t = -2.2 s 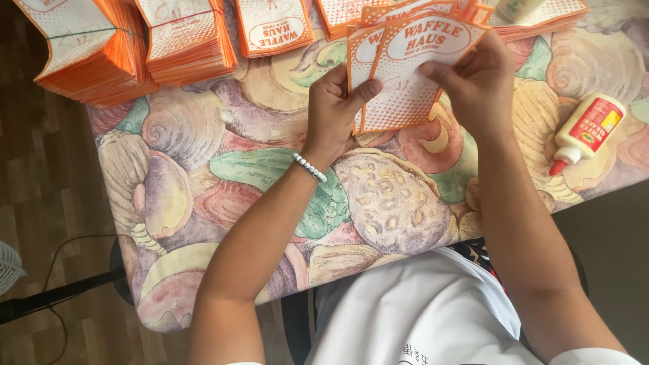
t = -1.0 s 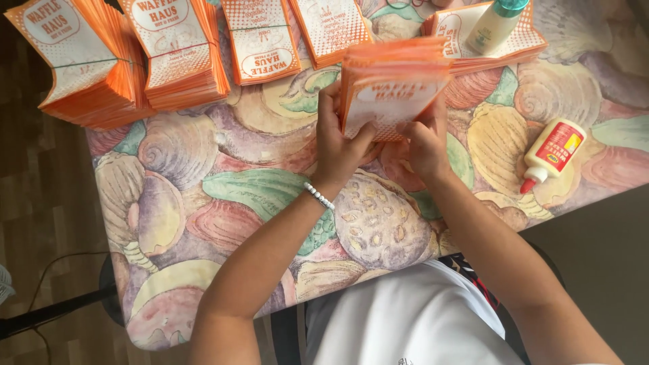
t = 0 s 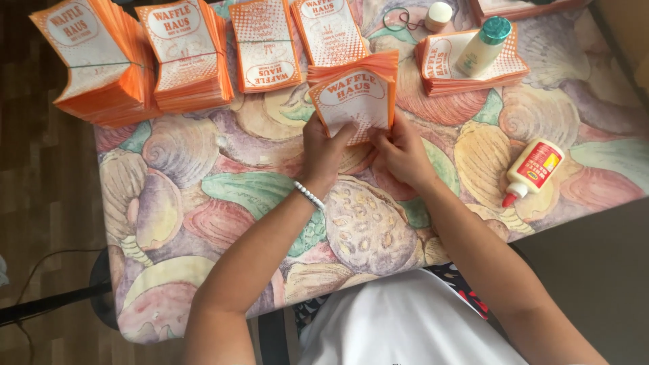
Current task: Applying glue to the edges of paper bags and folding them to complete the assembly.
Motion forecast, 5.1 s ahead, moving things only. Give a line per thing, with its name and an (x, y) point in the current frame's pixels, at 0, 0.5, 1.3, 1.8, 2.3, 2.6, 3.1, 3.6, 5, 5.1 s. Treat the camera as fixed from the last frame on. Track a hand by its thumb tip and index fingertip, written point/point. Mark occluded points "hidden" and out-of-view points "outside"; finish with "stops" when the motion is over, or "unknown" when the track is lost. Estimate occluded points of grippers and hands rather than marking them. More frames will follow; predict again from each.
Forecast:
stack of orange and white paper bags: (354, 97) (369, 128) (372, 122) (513, 61) (586, 2) (504, 41) (494, 52) (482, 57) stops
white bottle with teal cap: (483, 48) (483, 48) (483, 48) (478, 41) (475, 34) outside (483, 40) hidden (479, 48) (479, 48)
stack of orange and white paper bags: (329, 30) (329, 30) (329, 30) (329, 30) (329, 30) (329, 30) (329, 30) (329, 30) (362, 38) (370, 64)
left hand: (358, 127)/(347, 109) (340, 127)/(308, 65) (339, 127)/(334, 114) (403, 92)/(390, 70) (485, 53)/(466, 26) (485, 5)/outside (488, 64)/(469, 29) (420, 47)/(400, 11) (347, 82)/(334, 57) (351, 93)/(343, 78)
right hand: (374, 128)/(371, 115) (417, 140)/(422, 141) (409, 131)/(414, 97) (569, 67)/(580, 79) (630, 14)/(636, 16) (545, 41)/(546, 33) (516, 54)/(522, 59) outside (366, 79)/(379, 37) (373, 95)/(385, 52)

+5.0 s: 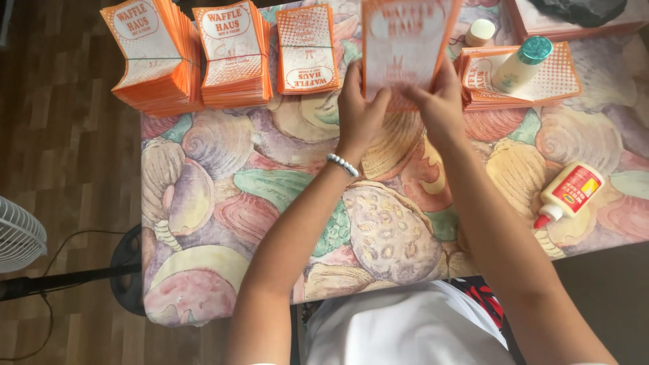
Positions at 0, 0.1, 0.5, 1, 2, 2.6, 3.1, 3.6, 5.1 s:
stack of orange and white paper bags: (406, 49) (409, 74) (398, 85) (396, 108) (383, 123) stops
orange and white paper bag: hidden hidden hidden hidden (422, 99) (407, 143) (430, 165) stops
glue bottle with red nozzle: (571, 191) (571, 191) (571, 191) (571, 191) (571, 191) (571, 191) (562, 186) hidden (501, 208)
left hand: (384, 90)/(373, 65) (387, 101)/(380, 86) (395, 115)/(388, 102) (385, 135)/(379, 121) (369, 120)/(367, 75) (373, 204)/(393, 194) (392, 216)/(398, 208) (390, 218)/(407, 197) (392, 222)/(409, 188)
right hand: (402, 89)/(419, 49) (407, 105)/(423, 64) (410, 122)/(414, 91) (421, 127)/(425, 115) (419, 145)/(418, 137) (445, 188)/(439, 166) (545, 185)/(580, 176) (613, 201)/(626, 191) (474, 197)/(506, 214)

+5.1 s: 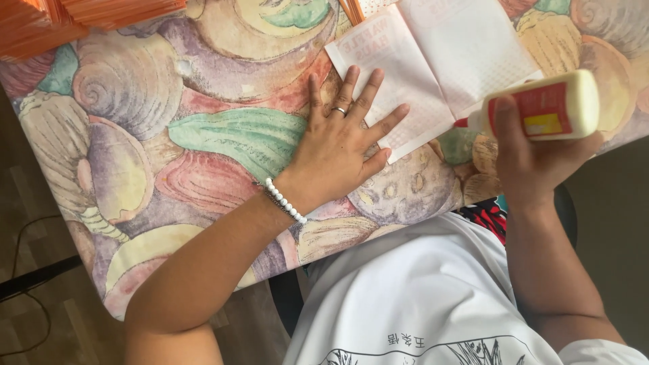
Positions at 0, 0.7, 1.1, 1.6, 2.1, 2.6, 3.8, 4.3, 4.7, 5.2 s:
orange and white paper bag: (431, 69) (430, 71) (436, 67) (448, 70) (466, 53) (468, 50) (461, 50) (464, 46) (466, 49) (467, 54)
glue bottle with red nozzle: (537, 109) (481, 131) (502, 124) outside outside (526, 135) (637, 96) (630, 93) (639, 93) outside
left hand: (392, 153)/(410, 104) (391, 153)/(409, 104) (392, 152)/(410, 102) (448, 142)/(465, 111) (451, 138)/(463, 95) (438, 142)/(458, 111) (433, 143)/(456, 112) stops
right hand: (499, 100)/(543, 116) (458, 120)/(468, 120) (478, 108)/(487, 117) outside/(647, 63) outside/(646, 88) (476, 132)/(500, 121) (583, 83)/(594, 99) (578, 82)/(589, 94) (594, 84)/(604, 92) outside

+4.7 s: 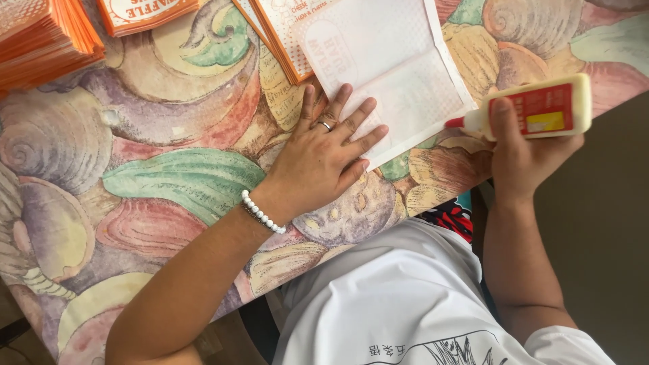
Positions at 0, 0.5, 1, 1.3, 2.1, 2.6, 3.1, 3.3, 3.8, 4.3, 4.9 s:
orange and white paper bag: (385, 73) (388, 78) (383, 97) (395, 126) (380, 215) (385, 131) (382, 155) (383, 167) (362, 210) (355, 108) (387, 135)
glue bottle with red nozzle: (530, 111) (592, 80) (559, 63) stops
left hand: (370, 163)/(388, 129) (369, 162)/(387, 130) (357, 164)/(367, 154) (354, 164)/(362, 158) (365, 163)/(369, 161) (340, 128)/(336, 125) (338, 117)/(339, 100) (338, 125)/(340, 107) (347, 147)/(348, 136) (274, 96)/(280, 86) (316, 109)/(318, 98)
right hand: (510, 93)/(520, 100) (564, 67)/(566, 77) (445, 75)/(487, 17) (426, 80)/(426, 38) (397, 168)/(381, 157) (447, 103)/(447, 5) (414, 117)/(465, 21) (420, 102)/(476, 18) (348, 159)/(368, 137) (406, 137)/(414, 72) (442, 109)/(479, 34)

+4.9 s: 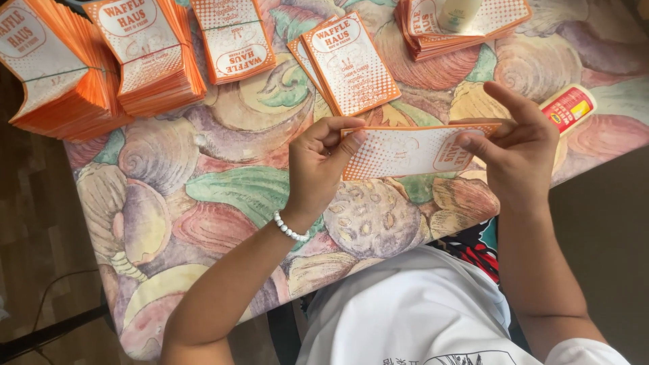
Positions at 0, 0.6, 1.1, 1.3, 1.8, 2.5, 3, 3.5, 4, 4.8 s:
orange and white paper bag: (416, 151) (418, 151) (413, 164) (412, 162) (415, 163) (453, 194) (589, 39) (572, 29) stops
orange and white paper bag: hidden hidden hidden hidden hidden hidden hidden (347, 66) (400, 63) (384, 140)
left hand: (362, 134)/(363, 127) (364, 138)/(364, 130) (375, 201)/(370, 162) (370, 203)/(367, 162) (361, 200)/(366, 161) (408, 260)/(410, 214) (369, 197)/(371, 171) (345, 127)/(336, 106) (350, 122)/(330, 93) (364, 205)/(367, 186)
right hand: (461, 141)/(489, 86) (472, 122)/(495, 81) (421, 140)/(419, 135) (396, 162)/(384, 159) (400, 156)/(390, 155) (467, 216)/(499, 181) (610, 21)/(614, 4) (379, 99)/(392, 63) (445, 57)/(452, 62) (486, 126)/(494, 110)

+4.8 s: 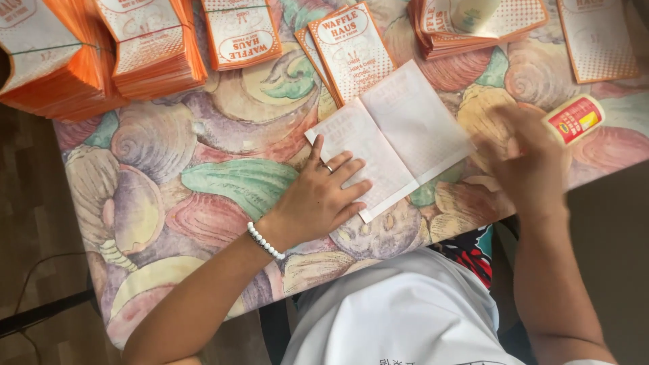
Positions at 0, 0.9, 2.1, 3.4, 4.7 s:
glue bottle with red nozzle: (571, 122) (605, 170) (473, 195) (552, 158) (478, 194)
orange and white paper bag: (389, 139) (413, 130) (414, 134) (413, 126) (405, 132)
left hand: (364, 204)/(369, 185) (385, 201)/(405, 172) (392, 203)/(409, 168) (400, 202)/(406, 154) (393, 203)/(401, 174)
right hand: (494, 131)/(503, 114) (581, 171)/(596, 144) (445, 185)/(465, 193) (534, 145)/(550, 151) (445, 188)/(464, 181)

